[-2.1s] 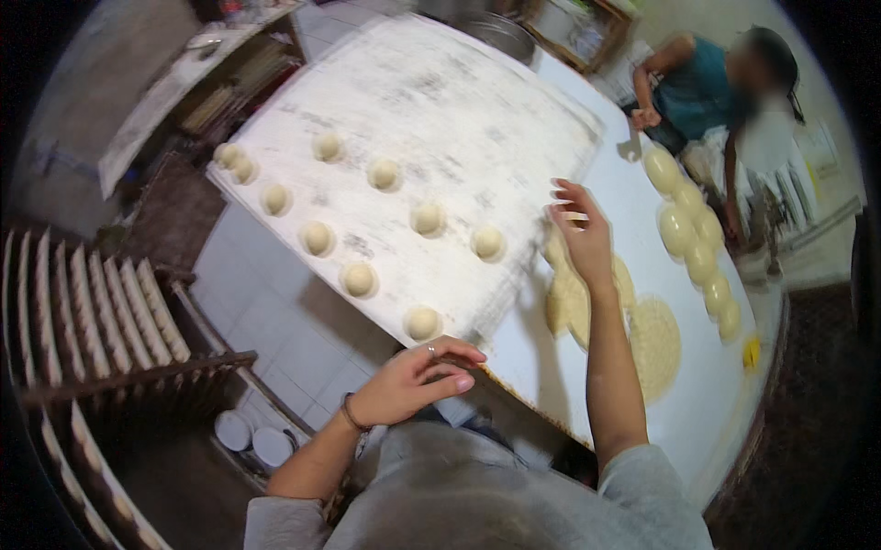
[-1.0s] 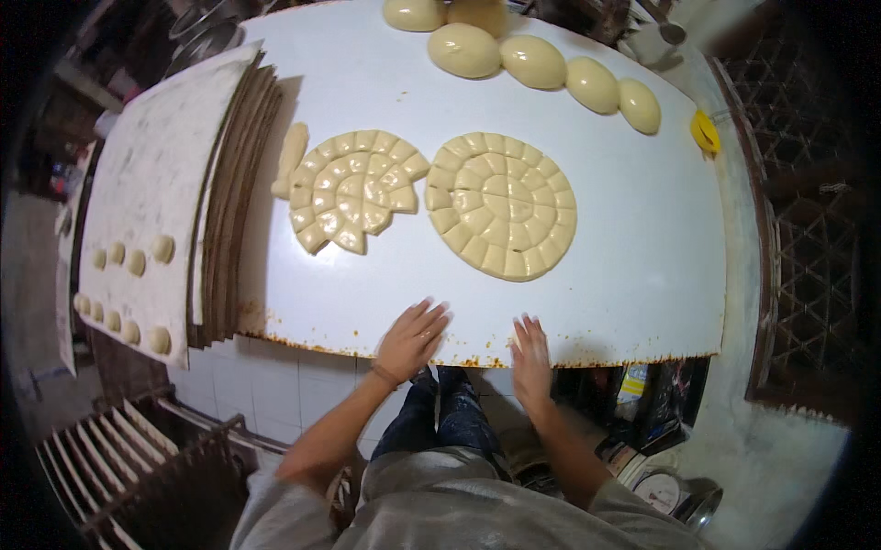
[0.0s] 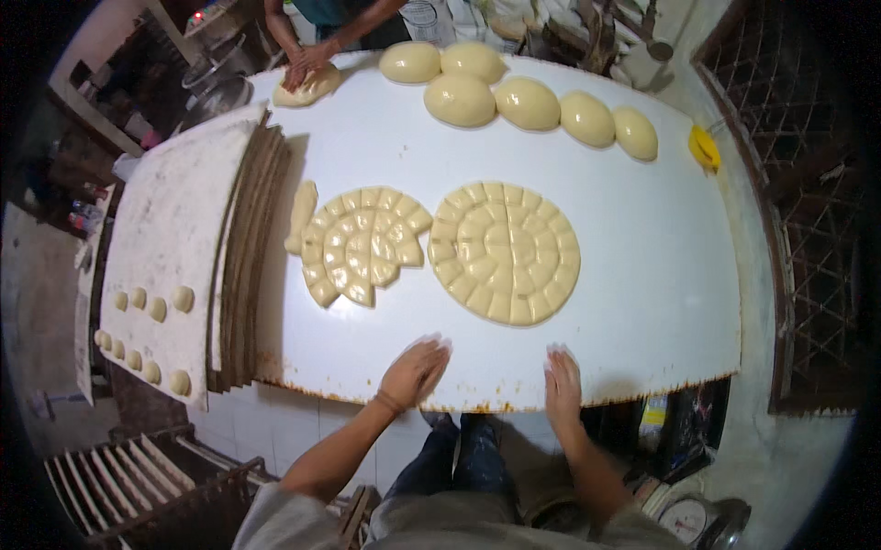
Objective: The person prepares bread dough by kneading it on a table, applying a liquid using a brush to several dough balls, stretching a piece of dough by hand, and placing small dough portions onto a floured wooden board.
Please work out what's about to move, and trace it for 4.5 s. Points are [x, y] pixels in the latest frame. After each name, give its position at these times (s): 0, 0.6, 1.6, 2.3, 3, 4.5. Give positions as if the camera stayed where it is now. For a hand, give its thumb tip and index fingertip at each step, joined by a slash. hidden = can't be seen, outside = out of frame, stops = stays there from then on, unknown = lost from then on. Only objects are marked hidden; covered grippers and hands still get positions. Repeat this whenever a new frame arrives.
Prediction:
small dough piece: [424, 366] [424, 318] [413, 318] [379, 340] [69, 310] [93, 296]
small dough piece: [557, 375] [573, 343] [572, 344] [575, 363] [152, 287] [101, 296]
left hand: [436, 367]/[441, 354] [439, 312]/[437, 298] [430, 310]/[425, 299] [371, 347]/[379, 335] [95, 296]/[94, 299] [372, 307]/[380, 310]
right hand: [543, 373]/[549, 356] [562, 337]/[570, 320] [558, 339]/[564, 323] [577, 368]/[573, 366] [164, 304]/[171, 275] [410, 249]/[436, 237]

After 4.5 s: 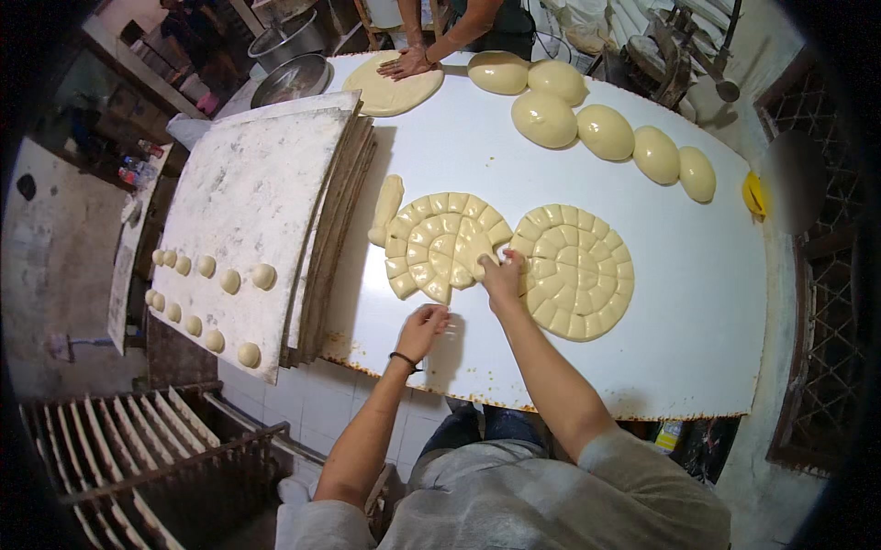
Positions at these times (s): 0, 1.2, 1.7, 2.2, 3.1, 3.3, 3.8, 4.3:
small dough piece: hidden [432, 374] [470, 325] [447, 373] [466, 320] [437, 359] [465, 323] [457, 359]
small dough piece: [489, 265] [596, 408] [614, 359] [600, 394] [607, 359] [614, 378] [603, 360] [614, 377]
left hand: [439, 309]/[444, 312] [442, 379]/[449, 368] [481, 328]/[484, 314] [460, 373]/[465, 363] [482, 320]/[480, 309] [451, 363]/[454, 353] [478, 326]/[475, 316] [468, 354]/[464, 342]
right hand: [476, 259]/[499, 250] [585, 401]/[592, 385] [602, 353]/[614, 337] [596, 390]/[600, 376] [598, 349]/[606, 338] [602, 378]/[609, 365] [593, 353]/[599, 341] [600, 377]/[606, 363]

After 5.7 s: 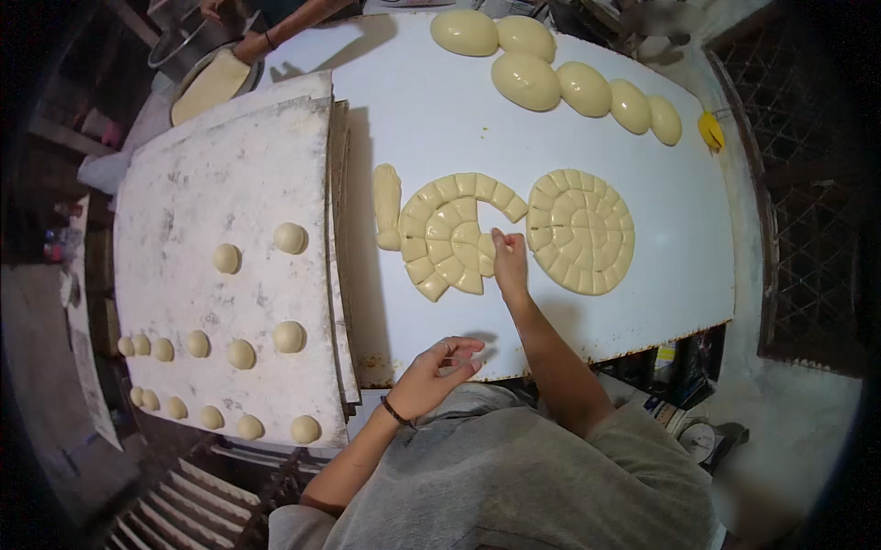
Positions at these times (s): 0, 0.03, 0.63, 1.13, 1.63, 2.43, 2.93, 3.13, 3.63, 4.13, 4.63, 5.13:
small dough piece: [487, 250] [487, 250] [499, 256] [534, 309] [493, 323] [505, 288] [492, 343] [512, 297] [484, 342] [512, 291] [494, 343] [500, 307]
small dough piece: [505, 243] [503, 237] [524, 253] [604, 312] [628, 325] [635, 294] [626, 331] [625, 302] [621, 334] [630, 297] [619, 328] [634, 300]
left hand: [473, 366]/[473, 349] [472, 361]/[473, 344] [491, 290]/[506, 299] [522, 307]/[518, 295] [495, 325]/[500, 315] [507, 299]/[511, 286] [498, 339]/[503, 327] [515, 310]/[519, 296] [497, 339]/[505, 329] [519, 301]/[523, 292] [510, 327]/[511, 317] [513, 305]/[509, 297]
right hand: [482, 237]/[507, 230] [484, 236]/[507, 230] [503, 255]/[516, 248] [583, 311]/[588, 298] [614, 318]/[627, 304] [625, 293]/[631, 282] [616, 322]/[619, 313] [619, 298]/[624, 288] [613, 330]/[618, 319] [620, 296]/[626, 285] [615, 318]/[617, 307] [624, 298]/[627, 286]

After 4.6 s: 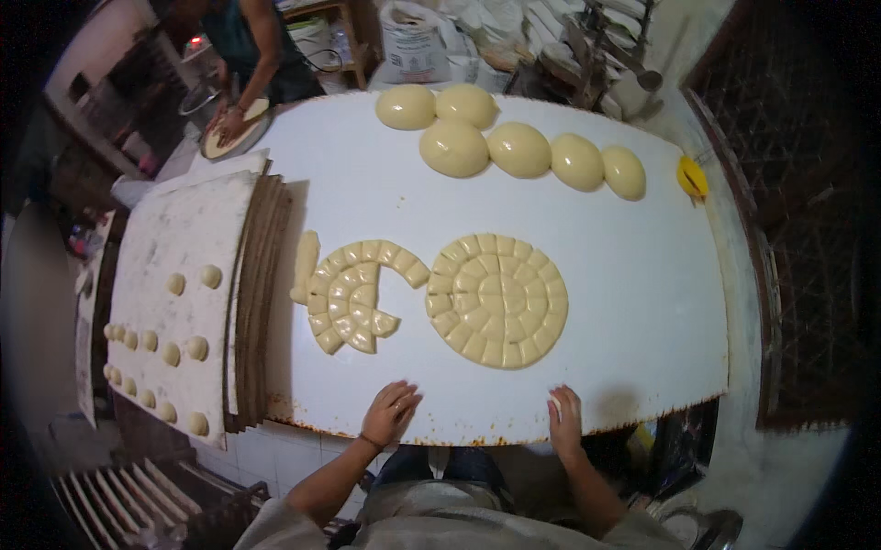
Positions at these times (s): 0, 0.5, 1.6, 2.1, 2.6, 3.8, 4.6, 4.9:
small dough piece: [398, 406] [403, 369] [144, 268] [144, 278] stops
small dough piece: [559, 410] [582, 378] [429, 351] [155, 269] [161, 273] stops
small dough piece: hidden hidden hidden hidden [405, 329] [418, 391] [442, 354] [421, 357]
small dough piece: [385, 324] [385, 324] [385, 324] [385, 324] [385, 324] [583, 398] [584, 381] [593, 388]
left hand: [420, 393]/[421, 383] [418, 370]/[415, 362] [151, 277]/[140, 268] [131, 337]/[132, 324] [338, 391]/[346, 383] [423, 398]/[407, 374] [443, 379]/[447, 363] [434, 372]/[436, 360]
right hand: [556, 399]/[560, 387] [570, 377]/[575, 364] [394, 359]/[407, 331] [158, 279]/[154, 265] [445, 322]/[449, 312] [568, 393]/[579, 380] [574, 377]/[581, 364] [578, 385]/[586, 372]

